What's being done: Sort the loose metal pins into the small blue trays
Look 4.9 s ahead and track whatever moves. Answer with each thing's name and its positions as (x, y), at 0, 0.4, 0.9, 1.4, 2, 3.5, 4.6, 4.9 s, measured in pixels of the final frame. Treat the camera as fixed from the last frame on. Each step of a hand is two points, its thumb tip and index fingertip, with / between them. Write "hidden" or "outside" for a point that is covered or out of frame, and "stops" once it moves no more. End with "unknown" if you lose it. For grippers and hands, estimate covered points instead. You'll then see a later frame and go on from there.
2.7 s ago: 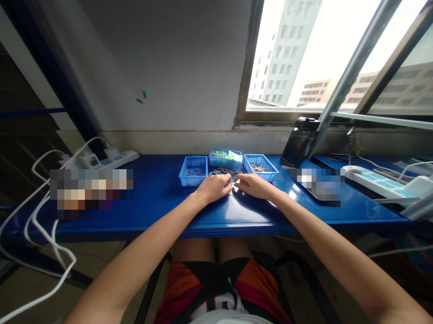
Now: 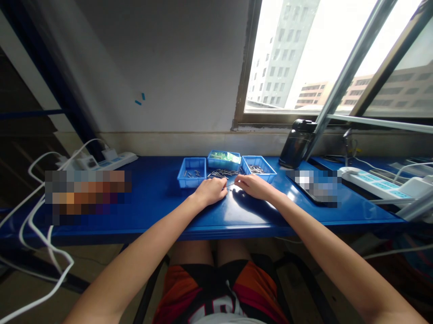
left hand: (226, 189)/(224, 188) (225, 187)/(225, 187) (226, 187)/(225, 185) (227, 184)/(225, 184) (231, 183)/(231, 182) (229, 188)/(226, 190) (228, 187)/(227, 186) (232, 186)/(231, 185)

